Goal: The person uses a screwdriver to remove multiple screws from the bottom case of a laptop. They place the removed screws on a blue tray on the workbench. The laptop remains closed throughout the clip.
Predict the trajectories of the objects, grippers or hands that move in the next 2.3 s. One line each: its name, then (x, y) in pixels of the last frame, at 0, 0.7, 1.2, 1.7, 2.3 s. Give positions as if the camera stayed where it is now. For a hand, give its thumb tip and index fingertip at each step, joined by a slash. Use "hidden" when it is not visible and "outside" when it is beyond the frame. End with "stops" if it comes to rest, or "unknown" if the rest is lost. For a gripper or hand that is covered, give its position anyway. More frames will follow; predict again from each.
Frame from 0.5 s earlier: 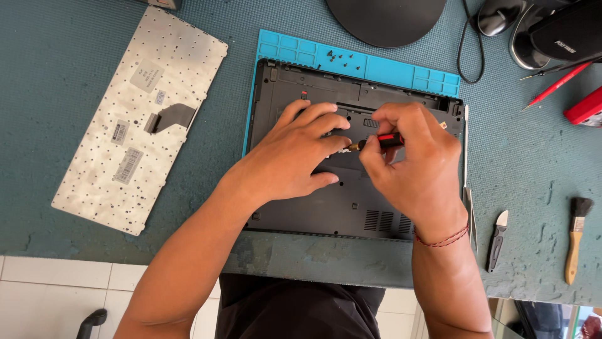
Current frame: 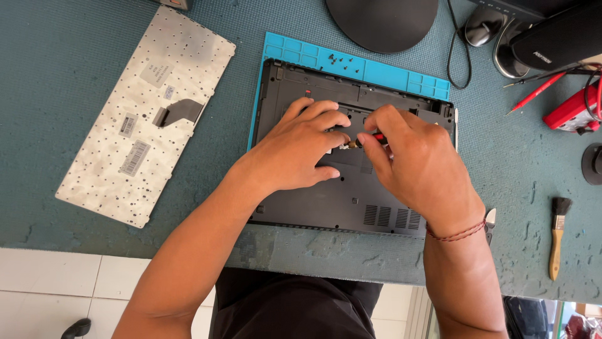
right hand: (366, 136)/(376, 131) (366, 142)/(373, 129) (377, 153)/(364, 137) (366, 149)/(367, 136) (370, 136)/(376, 133)

